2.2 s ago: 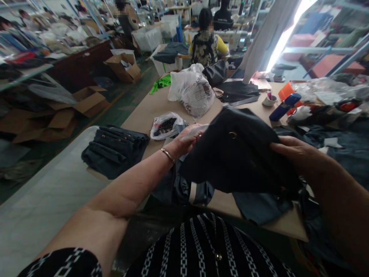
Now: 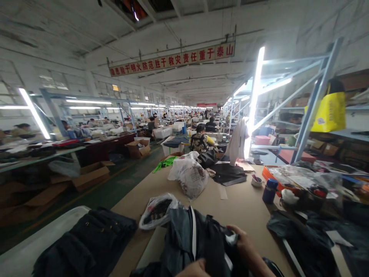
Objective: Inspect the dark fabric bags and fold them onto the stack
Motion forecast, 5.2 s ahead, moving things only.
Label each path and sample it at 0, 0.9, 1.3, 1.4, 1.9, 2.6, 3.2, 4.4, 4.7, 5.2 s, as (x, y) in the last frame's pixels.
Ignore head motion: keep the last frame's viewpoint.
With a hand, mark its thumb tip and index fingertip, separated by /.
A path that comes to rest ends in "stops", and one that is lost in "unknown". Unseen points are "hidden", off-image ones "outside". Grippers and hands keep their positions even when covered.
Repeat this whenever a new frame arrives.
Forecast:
dark fabric bag: (216, 248) (195, 268) (205, 275) outside outside outside outside outside outside hidden
dark fabric bag: hidden hidden hidden outside (194, 258) (194, 244) (193, 243) (202, 261) (193, 250) outside
left hand: outside/(218, 260) (181, 229)/(186, 234) unknown

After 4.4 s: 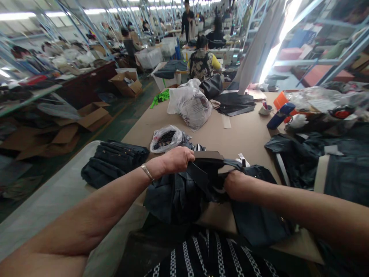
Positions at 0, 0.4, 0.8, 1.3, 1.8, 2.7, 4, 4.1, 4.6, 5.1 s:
dark fabric bag: (210, 177) hidden (266, 191) (264, 204) (264, 204) (264, 204) (264, 204) (264, 204) hidden hidden
dark fabric bag: hidden hidden (201, 170) (198, 166) (215, 167) (217, 196) (222, 173) (245, 169) (266, 204) (266, 204)
left hand: (183, 161)/(187, 164) (214, 154)/(212, 154) (200, 163)/(202, 163) (197, 168)/(197, 169) (188, 164)/(187, 167) (203, 211)/(213, 201) (202, 131)/(206, 132) (211, 144)/(213, 143) (210, 192)/(208, 176) (209, 183)/(207, 170)
right hand: (220, 187)/(228, 190) (226, 152)/(228, 156) (293, 175)/(294, 175) (211, 164)/(205, 161) (207, 160)/(195, 145) (221, 166)/(218, 165) (249, 152)/(244, 148) (269, 156)/(265, 152) (220, 180)/(222, 175) (211, 174)/(212, 177)

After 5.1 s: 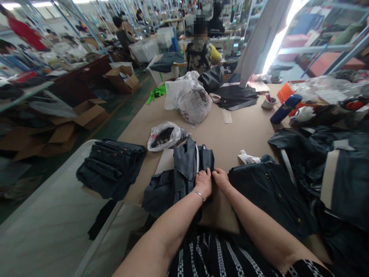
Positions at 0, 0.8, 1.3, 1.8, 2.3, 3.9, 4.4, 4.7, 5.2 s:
dark fabric bag: (202, 163) (202, 172) (209, 162) (198, 209) (201, 186) (234, 269) (212, 231) (201, 219) (264, 203)
left hand: (210, 182)/(207, 168) (200, 169)/(199, 165) (178, 159)/(168, 146) (199, 169)/(201, 174) (215, 179)/(214, 174) (186, 175)/(188, 172) (188, 152)/(193, 157) unknown

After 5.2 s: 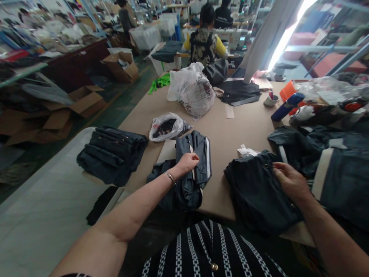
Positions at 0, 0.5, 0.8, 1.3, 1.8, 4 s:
dark fabric bag: (262, 191) (270, 191) stops
dark fabric bag: (199, 160) (198, 157) (206, 156) (224, 149) (211, 146) (236, 162)
left hand: (197, 162)/(200, 162) (200, 170)/(203, 166) (199, 152)/(201, 151) (210, 138)/(206, 125) (222, 150)/(221, 143) unknown
right hand: (269, 171)/(268, 167) (204, 163)/(206, 165) (212, 154)/(211, 155) (228, 144)/(221, 144) (217, 152)/(216, 143) (265, 151)/(263, 155)

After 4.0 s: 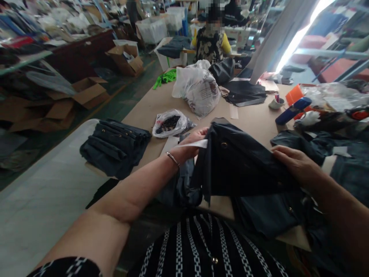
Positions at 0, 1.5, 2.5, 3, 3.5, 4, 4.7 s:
dark fabric bag: (242, 163) (282, 196) (282, 196) (282, 196) hidden hidden hidden
dark fabric bag: (187, 185) (199, 142) (215, 183) (223, 186) (255, 188) (268, 195) (268, 195)
dark fabric bag: hidden hidden hidden hidden hidden (195, 169) (208, 151)
right hand: (270, 155)/(266, 158) (213, 140)/(209, 136) (230, 173)/(215, 181) (241, 192)/(246, 196) (275, 168)/(269, 165) (213, 180)/(214, 174) (239, 149)/(237, 151)

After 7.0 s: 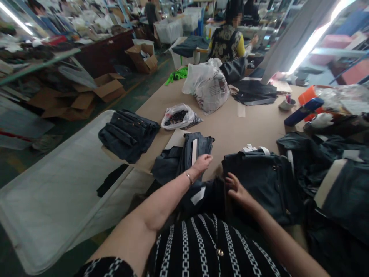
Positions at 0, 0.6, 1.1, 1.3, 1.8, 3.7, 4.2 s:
dark fabric bag: (206, 199) (214, 183) (250, 179) (270, 177) stops
dark fabric bag: (195, 152) (195, 152) (195, 152) (195, 152) (202, 160) (221, 163) (214, 161)
left hand: (213, 156)/(215, 156) (216, 182)/(214, 184) (198, 159)/(202, 159) (196, 164)/(197, 166) (201, 158)/(201, 159) (200, 142)/(202, 145) unknown
right hand: (233, 185)/(233, 171) (217, 191)/(215, 179) unknown

